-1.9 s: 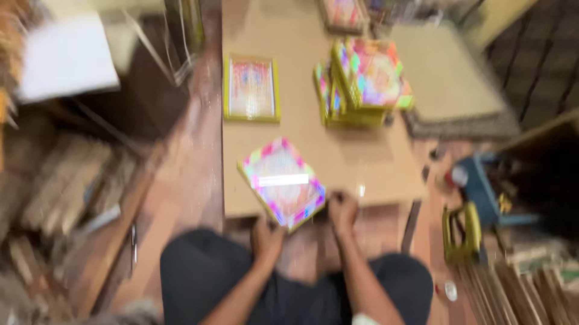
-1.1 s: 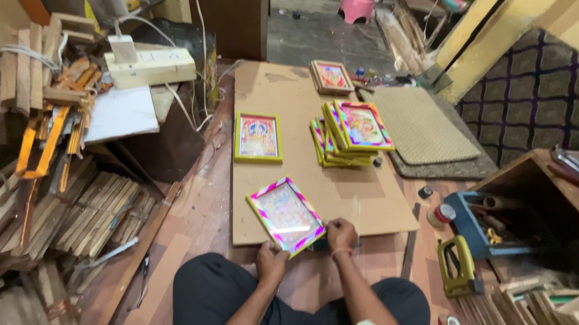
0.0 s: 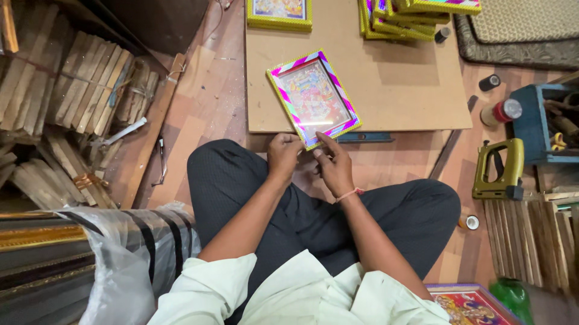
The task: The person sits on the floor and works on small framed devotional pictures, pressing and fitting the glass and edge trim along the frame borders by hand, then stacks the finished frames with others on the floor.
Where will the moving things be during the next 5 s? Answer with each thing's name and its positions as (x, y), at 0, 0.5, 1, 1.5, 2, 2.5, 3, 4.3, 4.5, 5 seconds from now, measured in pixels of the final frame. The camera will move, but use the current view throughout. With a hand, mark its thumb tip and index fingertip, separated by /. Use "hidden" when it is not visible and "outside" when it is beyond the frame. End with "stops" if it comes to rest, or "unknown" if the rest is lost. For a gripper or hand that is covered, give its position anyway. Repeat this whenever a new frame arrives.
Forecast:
yellow picture frame with pink striped trim, orange deity print: (313, 99) (317, 98) (316, 97) (317, 97) (346, 72) outside outside stops
yellow picture frame with red and blue deity print: (280, 5) (280, 5) (280, 5) (280, 5) (280, 5) (280, 5) (280, 5) (306, 106) (319, 105) (329, 101)
small roll of shiny pink striped tape: (297, 148) (300, 151) (299, 152) (305, 148) (306, 144) (314, 143) (273, 54) (296, 140) (299, 154) (315, 150)
small shiny razor blade: (308, 153) (310, 153) (312, 154) (386, 125) (389, 128) (393, 130) hidden hidden hidden (402, 119)
left hand: (302, 142)/(299, 141) (304, 139)/(303, 140) (300, 135)/(306, 138) (314, 138)/(310, 146) (306, 122)/(312, 129) (315, 122)/(319, 129) (273, 26)/(260, 29) (275, 106)/(253, 105) (301, 134)/(291, 131) (317, 151)/(300, 123)
right hand: (316, 153)/(318, 133) (317, 152)/(318, 133) (317, 153)/(318, 134) (387, 122)/(397, 115) (365, 101)/(363, 95) outside (315, 45)/(335, 21) (336, 145)/(345, 131) (359, 121)/(363, 108) (401, 121)/(401, 111)

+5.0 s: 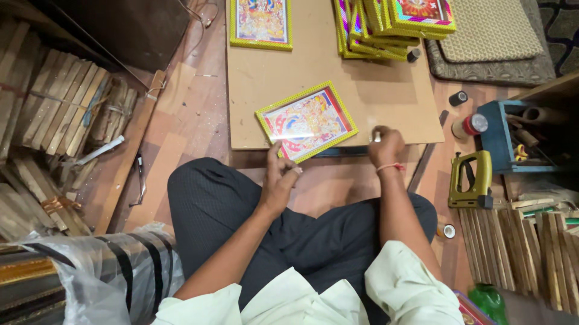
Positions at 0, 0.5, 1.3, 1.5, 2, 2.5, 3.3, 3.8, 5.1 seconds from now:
small roll of shiny pink striped tape: (295, 170) (300, 174) (286, 168) (271, 165) (270, 165) (270, 165) (273, 165) (273, 166) (272, 158)
small shiny razor blade: (377, 136) (389, 148) stops
left hand: (297, 171)/(279, 144) (314, 182)/(295, 141) (299, 168)/(287, 174) (286, 161)/(273, 169) (287, 162)/(275, 172) (287, 163)/(274, 172) (288, 163)/(274, 161) (288, 164)/(274, 161) (285, 158)/(274, 154)
right hand: (377, 139)/(376, 129) (320, 172)/(312, 166) (322, 155)/(323, 153) (352, 133)/(351, 133) (353, 134)/(353, 135) (353, 133)/(353, 135) (354, 131)/(355, 128) (355, 131)/(355, 129) (350, 133)/(349, 128)

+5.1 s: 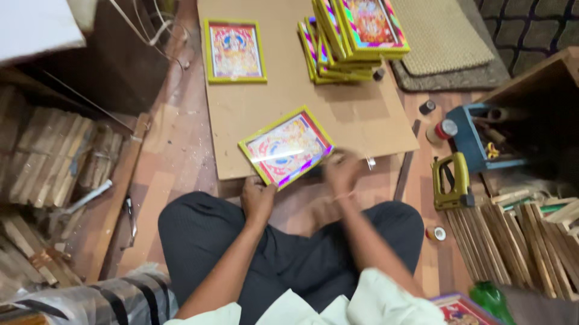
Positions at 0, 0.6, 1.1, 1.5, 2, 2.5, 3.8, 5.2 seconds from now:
yellow picture frame with red and blue deity print: (287, 148) (288, 148) (288, 148) (288, 148) (289, 148) (287, 151) (275, 142) (275, 142)
small roll of shiny pink striped tape: (262, 185) (265, 186) (274, 199) (272, 199) (259, 186) hidden (289, 201) (265, 192)
small shiny razor blade: (371, 163) (354, 167) (281, 198) (279, 198) (353, 153) (359, 164) stops
left hand: (275, 184)/(264, 181) (276, 186)/(266, 182) (275, 185)/(271, 181) (272, 187)/(271, 183) (252, 168)/(252, 168) (251, 145)/(236, 149) (302, 204)/(286, 180) (280, 188)/(268, 185)
right hand: (334, 152)/(332, 147) (358, 155)/(359, 152) (288, 193)/(287, 176) (286, 194)/(284, 177) (352, 154)/(358, 144) (293, 188)/(295, 176) (303, 193)/(300, 194) (323, 159)/(326, 160)

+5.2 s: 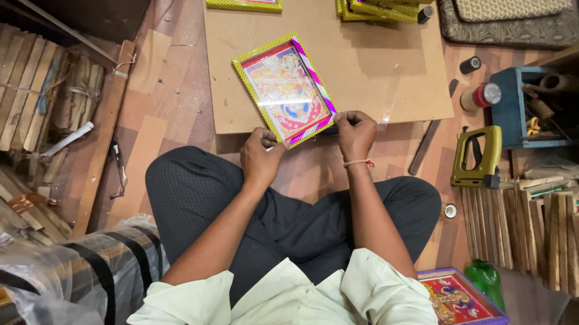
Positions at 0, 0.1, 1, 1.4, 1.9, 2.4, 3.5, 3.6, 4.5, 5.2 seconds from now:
yellow picture frame with red and blue deity print: (285, 91) (285, 91) (287, 91) (287, 91) (287, 86) (288, 88) (288, 90) (288, 90) (288, 89) (296, 96)
small roll of shiny pink striped tape: (270, 147) (269, 148) (273, 146) (274, 145) (277, 140) (280, 136) (281, 151) (281, 150) hidden (281, 166)
small shiny razor blade: (384, 122) (384, 122) (384, 122) (384, 122) (384, 122) (385, 118) (291, 155) (291, 155) (378, 118) (378, 124)
left hand: (287, 144)/(273, 139) (286, 144)/(272, 139) (286, 142)/(276, 140) (287, 143)/(277, 140) (288, 139)/(278, 138) (291, 136)/(281, 134) (283, 137)/(282, 136) (283, 138)/(282, 137) (244, 60)/(228, 61) (283, 152)/(272, 142)
right hand: (339, 115)/(341, 116) (338, 115)/(341, 116) (338, 113)/(341, 110) (340, 113)/(342, 110) (291, 139)/(339, 121) (378, 109)/(388, 112) (300, 150)/(300, 136) (300, 150)/(301, 135) (379, 118)/(398, 115) (351, 99)/(355, 86)

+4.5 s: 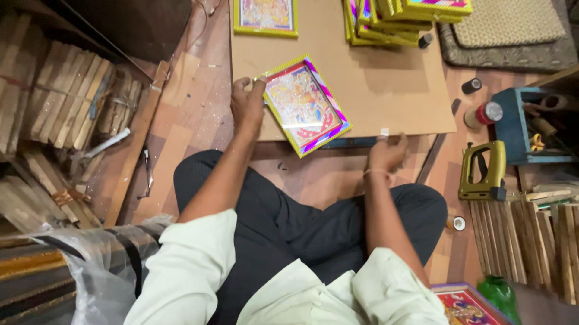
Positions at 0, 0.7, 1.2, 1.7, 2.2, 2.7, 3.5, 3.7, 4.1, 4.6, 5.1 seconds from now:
small roll of shiny pink striped tape: hidden (293, 175) (303, 172) (301, 171) (274, 155) (273, 157) (274, 157) (274, 157) stops
left hand: (263, 79)/(248, 80) (295, 162)/(285, 153) (318, 180)/(301, 140) (314, 173)/(301, 162) (288, 153)/(275, 162) (288, 155)/(274, 154) (288, 154)/(275, 154) unknown
right hand: (385, 134)/(403, 131) (359, 115)/(363, 105) (321, 167)/(312, 164) (317, 166)/(312, 165) (360, 120)/(360, 121) (360, 123)/(359, 126) (359, 122)/(364, 122) (353, 126)/(362, 122) (363, 121)/(365, 122) (363, 120)/(365, 122) (295, 148)/(340, 135)

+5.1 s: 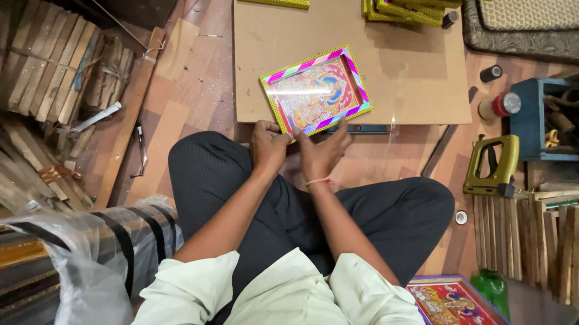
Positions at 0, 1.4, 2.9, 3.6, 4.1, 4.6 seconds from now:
yellow picture frame with red and blue deity print: (316, 93) (320, 92) (321, 93) (303, 86) stops
small roll of shiny pink striped tape: (279, 135) (291, 140) hidden (310, 146) (307, 151) (308, 150)
small shiny razor blade: (394, 127) (299, 147) (389, 127) stops
left hand: (290, 134)/(276, 129) (292, 130)/(288, 128) (275, 76)/(264, 78) (313, 150)/(302, 118) (317, 155)/(309, 120) (316, 152)/(306, 150)
right hand: (298, 130)/(346, 119) (307, 141)/(308, 124) (305, 147)/(309, 134) (339, 143)/(335, 135) (329, 149)/(322, 146) (322, 146)/(318, 147)

